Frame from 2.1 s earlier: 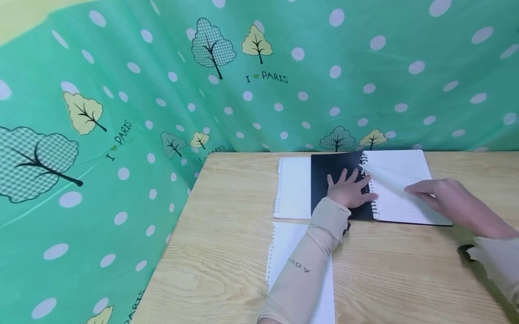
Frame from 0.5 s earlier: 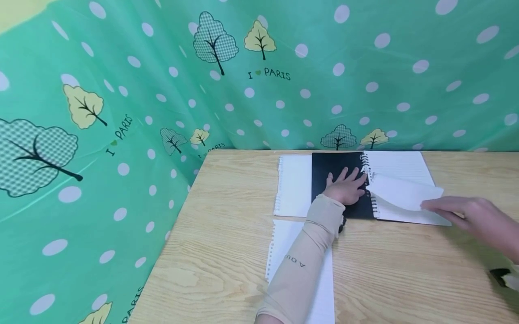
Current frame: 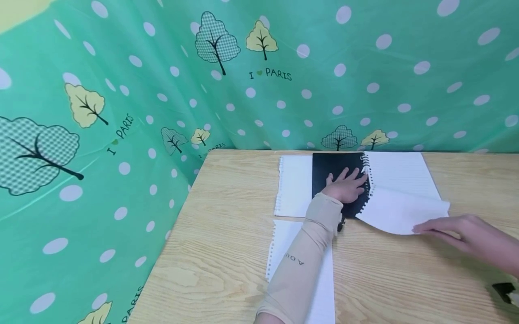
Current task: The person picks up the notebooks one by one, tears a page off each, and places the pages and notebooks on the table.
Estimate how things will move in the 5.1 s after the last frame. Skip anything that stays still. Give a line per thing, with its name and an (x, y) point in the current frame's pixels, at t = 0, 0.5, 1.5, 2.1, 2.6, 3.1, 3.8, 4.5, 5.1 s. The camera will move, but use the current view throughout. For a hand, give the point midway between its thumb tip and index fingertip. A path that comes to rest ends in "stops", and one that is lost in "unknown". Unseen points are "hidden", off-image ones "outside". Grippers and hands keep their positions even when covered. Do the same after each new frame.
white lined notebook page: (401, 210) (394, 226) (390, 234) (389, 252) (388, 258) (382, 262) (374, 267) (382, 250) (393, 246)
right hand: (424, 237) (400, 262) (386, 277) (379, 308) (383, 320) unknown

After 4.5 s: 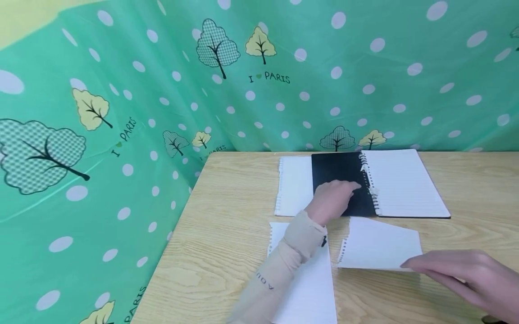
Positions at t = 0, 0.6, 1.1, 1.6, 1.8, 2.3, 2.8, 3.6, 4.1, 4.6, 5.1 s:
white lined notebook page: (379, 245) (388, 240) (392, 237) (405, 237) (405, 248) (394, 262) (393, 271) stops
left hand: (355, 192) (345, 233) (354, 241) (360, 236) (360, 237) (353, 247) (352, 257) (354, 260) (349, 241) (333, 204) (324, 185)
right hand: (417, 275) (433, 263) (442, 248) unknown

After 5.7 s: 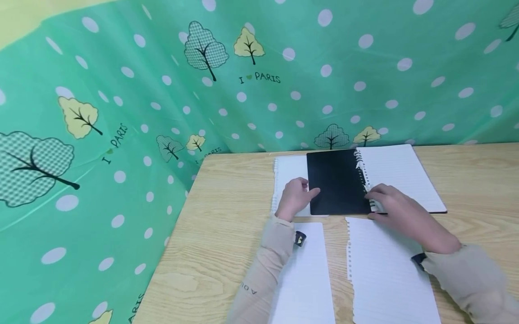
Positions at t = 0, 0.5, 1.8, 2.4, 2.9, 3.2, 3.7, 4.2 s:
left hand: (311, 186) (312, 187) (308, 185) (311, 179) (315, 175) (318, 174) (325, 175) (330, 172)
right hand: (367, 208) (368, 208) (369, 207) (369, 207) (369, 208) (369, 208) (369, 207) (358, 193)

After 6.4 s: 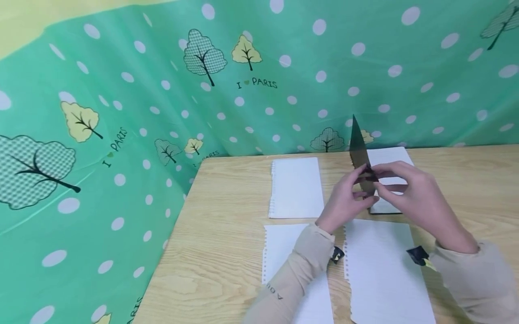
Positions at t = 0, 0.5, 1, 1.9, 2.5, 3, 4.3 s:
black spiral notebook: (383, 171) (381, 170) (383, 168) (394, 170) (394, 175) stops
left hand: (372, 180) (380, 185) (387, 190) (393, 201) (391, 205) (388, 207) (396, 200)
right hand: (374, 179) (391, 178) (407, 176) (435, 179) (439, 189) (437, 195) (429, 195)

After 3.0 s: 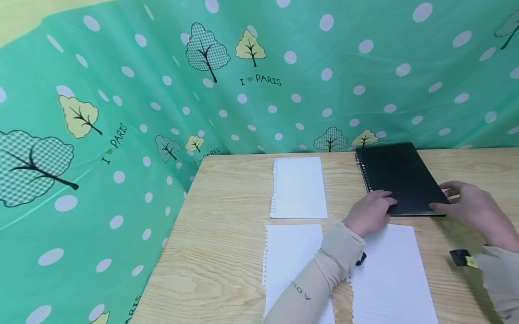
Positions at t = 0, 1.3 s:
left hand: (393, 209) (402, 202)

